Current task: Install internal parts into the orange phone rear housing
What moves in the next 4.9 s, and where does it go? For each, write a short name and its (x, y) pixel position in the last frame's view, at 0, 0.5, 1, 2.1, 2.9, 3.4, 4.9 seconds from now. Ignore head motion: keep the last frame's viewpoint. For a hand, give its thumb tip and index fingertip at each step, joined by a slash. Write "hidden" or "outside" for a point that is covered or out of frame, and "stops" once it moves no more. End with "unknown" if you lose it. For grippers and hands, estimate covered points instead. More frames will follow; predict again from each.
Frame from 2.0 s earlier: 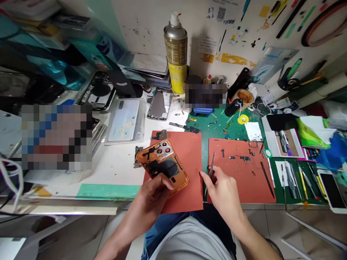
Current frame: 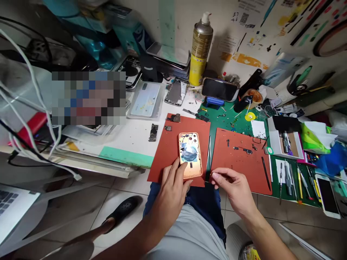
orange phone rear housing: (190, 155) (190, 154) (192, 153) (193, 152) (196, 154) (196, 153) (199, 154)
small black phone component: (211, 176) (198, 170) (200, 166) (198, 169) (201, 170) hidden hidden
left hand: (190, 178)/(189, 163) (185, 176)/(185, 166) (184, 167)/(184, 153) (190, 174)/(192, 164) (192, 177)/(193, 164) (191, 173)/(190, 159) (191, 176)/(189, 160)
right hand: (214, 174)/(212, 173) (199, 169)/(197, 171) (201, 162)/(198, 166) (201, 170)/(198, 170) (207, 176)/(201, 169) (205, 175)/(196, 167) (205, 174)/(196, 168)

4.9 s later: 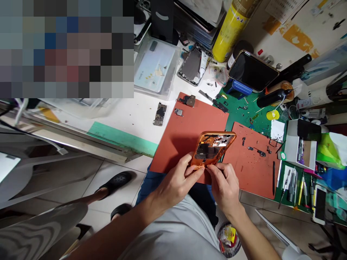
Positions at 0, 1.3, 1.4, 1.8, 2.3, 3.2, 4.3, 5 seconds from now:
left hand: (201, 173)/(198, 154) (200, 173)/(198, 154) (200, 173)/(198, 153) (201, 171)/(201, 154) (193, 171)/(209, 166) (200, 172)/(208, 168) (197, 174)/(208, 169) (196, 173)/(207, 168)
right hand: (214, 171)/(207, 164) (212, 170)/(207, 164) (212, 170)/(207, 164) (217, 172)/(212, 171) (212, 174)/(208, 173) (212, 178)/(208, 171) (217, 172)/(208, 165) (215, 173)/(209, 168)

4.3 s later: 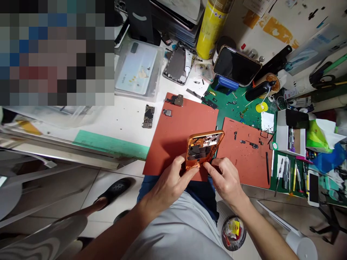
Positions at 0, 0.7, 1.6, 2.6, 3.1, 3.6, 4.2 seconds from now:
orange phone rear housing: (203, 150) (205, 151) (203, 151) (198, 147) (199, 143) (200, 140) (203, 142)
left hand: (191, 173)/(201, 166) (190, 171)/(200, 165) (190, 170)/(202, 164) (188, 170)/(202, 165) (193, 167)/(198, 159) (192, 167)/(200, 167) (192, 168)/(200, 166)
right hand: (211, 168)/(201, 162) (209, 170)/(202, 165) (215, 171)/(210, 167) (215, 166)/(211, 168) (211, 170)/(201, 165) stops

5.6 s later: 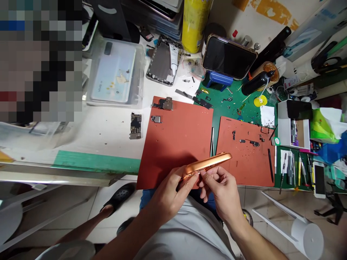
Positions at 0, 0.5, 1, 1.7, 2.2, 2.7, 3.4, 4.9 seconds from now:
orange phone rear housing: (206, 165) (206, 166) (206, 166) (198, 152) (194, 148) (188, 152) (195, 164) (202, 167)
small black phone component: hidden hidden hidden (211, 167) (209, 164) (206, 169) (196, 193) (198, 192)
left hand: (189, 184)/(197, 173) (189, 182)/(197, 172) (196, 177)/(198, 172) (185, 178)/(192, 173) (189, 184)/(168, 150) (171, 148)/(191, 136) (181, 171)/(189, 137) (175, 192)/(193, 157)
right hand: (202, 169)/(205, 179) (201, 169)/(204, 180) (202, 169)/(204, 180) (213, 173)/(210, 167) (209, 165)/(205, 165) (208, 175)/(205, 171) (206, 192)/(196, 198) (200, 191)/(196, 207)

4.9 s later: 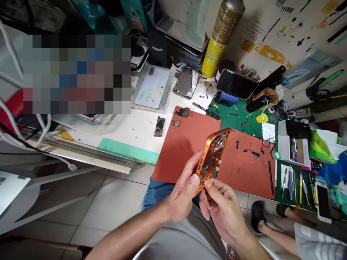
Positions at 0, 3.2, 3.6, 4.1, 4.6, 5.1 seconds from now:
orange phone rear housing: (212, 159) hidden (198, 156) (198, 152) stops
right hand: (207, 181)/(202, 195) (211, 177)/(198, 188) (206, 176)/(197, 184) (204, 173)/(198, 182) (207, 183)/(204, 182) (211, 188)/(207, 174)

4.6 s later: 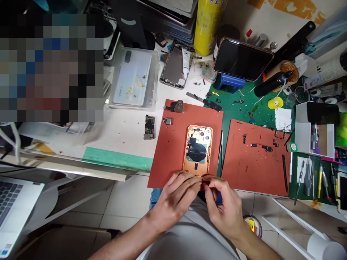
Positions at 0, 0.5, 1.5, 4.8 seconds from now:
right hand: (210, 188)/(206, 189) (214, 193)/(209, 180) (215, 196)/(212, 196) (248, 162)/(239, 160)

